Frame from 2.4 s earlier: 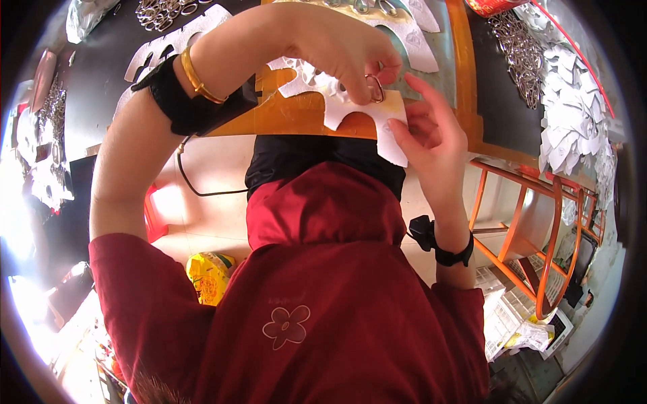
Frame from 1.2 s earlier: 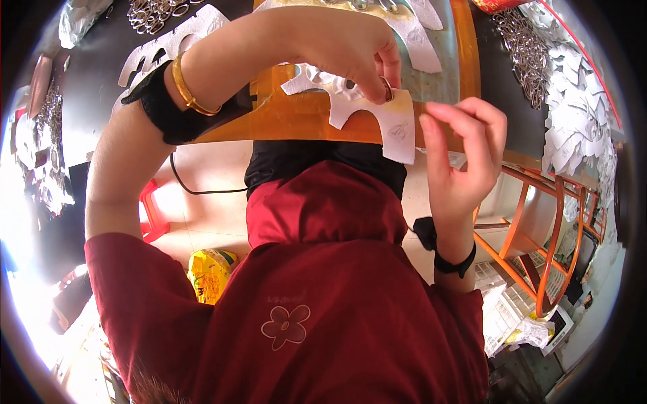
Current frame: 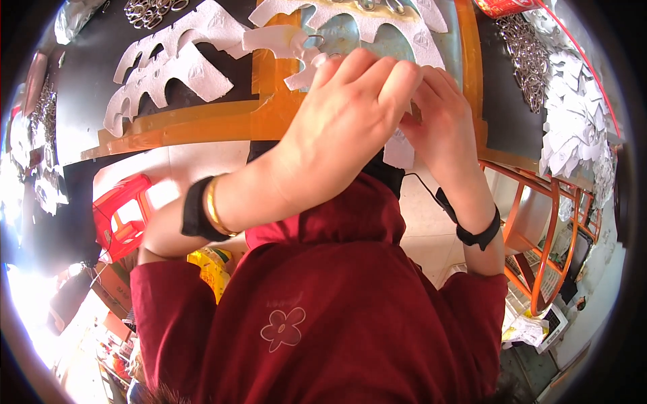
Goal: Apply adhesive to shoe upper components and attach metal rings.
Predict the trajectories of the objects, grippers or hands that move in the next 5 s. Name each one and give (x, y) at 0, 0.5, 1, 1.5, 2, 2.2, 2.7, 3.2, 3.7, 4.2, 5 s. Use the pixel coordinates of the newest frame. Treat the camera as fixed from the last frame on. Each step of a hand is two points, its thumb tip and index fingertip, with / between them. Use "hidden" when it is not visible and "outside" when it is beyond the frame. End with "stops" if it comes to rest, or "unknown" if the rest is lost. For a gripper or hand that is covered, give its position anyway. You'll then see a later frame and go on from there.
white shoe upper with ring tabs: (321, 69) (325, 71) (328, 74) (330, 69) (341, 87) (328, 82) (343, 92) (322, 96) (324, 85) (364, 116) (348, 106)
oval metal ring: hidden hidden hidden hidden (393, 96) (392, 95) (392, 97) (392, 99) (394, 109) (387, 109) (397, 111)
left hand: (388, 115)/(417, 82) (376, 108)/(386, 77) (380, 107)/(384, 74) (385, 110)/(380, 75) (371, 117)/(396, 76) (365, 119)/(382, 106) (372, 124)/(385, 90) (378, 127)/(389, 109) (376, 132)/(380, 119) (371, 109)/(387, 99) (361, 126)/(383, 122)
right hand: (400, 98)/(407, 95) (397, 100)/(401, 90) (399, 96)/(405, 89) (397, 94)/(399, 86) (396, 125)/(399, 115) (397, 125)/(400, 117) (395, 117)/(401, 110) (397, 137)/(397, 123) (403, 142)/(397, 123) (393, 148)/(392, 128) (387, 144)/(390, 125)

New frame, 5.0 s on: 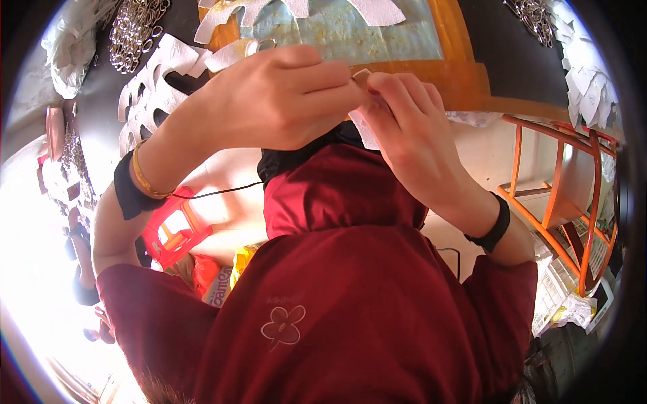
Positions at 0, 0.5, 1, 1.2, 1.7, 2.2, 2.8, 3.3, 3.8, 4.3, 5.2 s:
white shoe upper with ring tabs: (303, 89) (317, 100) (310, 102) (314, 102) (309, 109) (308, 108) (286, 92) (297, 100) (293, 93) (282, 86) (290, 91)
oval metal ring: (360, 78) (345, 73) (351, 79) (356, 81) (348, 79) (341, 77) (342, 73) (344, 76) (345, 73) (340, 74) (353, 74)
left hand: (324, 105)/(340, 94) (297, 89)/(321, 81) (327, 92)/(340, 74) (335, 82)/(341, 69) (325, 93)/(342, 84) (313, 97)/(325, 92) (307, 106)/(320, 93) (303, 106)/(325, 89) (300, 107)/(322, 87) (291, 129)/(309, 118) (322, 129)/(345, 96)
right hand: (364, 116)/(358, 95) (365, 118)/(360, 97) (351, 105)/(365, 100) (355, 103)/(364, 98) (359, 107)/(361, 98) (362, 112)/(356, 95) (357, 106)/(352, 95) (358, 105)/(350, 93) (362, 122)/(341, 94) (358, 118)/(336, 97) (364, 92)/(374, 89)

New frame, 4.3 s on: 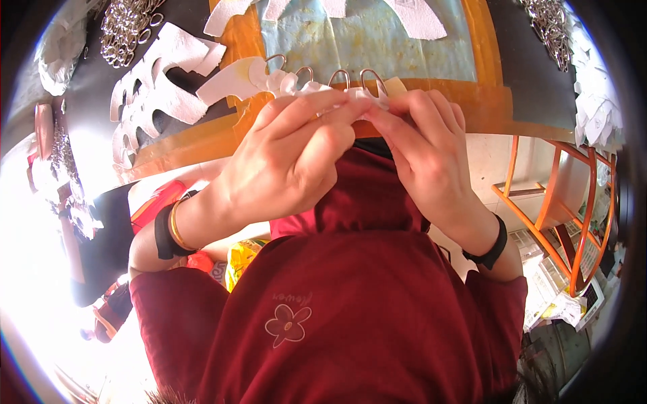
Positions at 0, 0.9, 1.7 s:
left hand: (316, 139)/(343, 133) (346, 139)/(375, 107) (346, 135)/(378, 109)
right hand: (384, 130)/(367, 108) (395, 105)/(407, 104) (401, 87)/(413, 93)

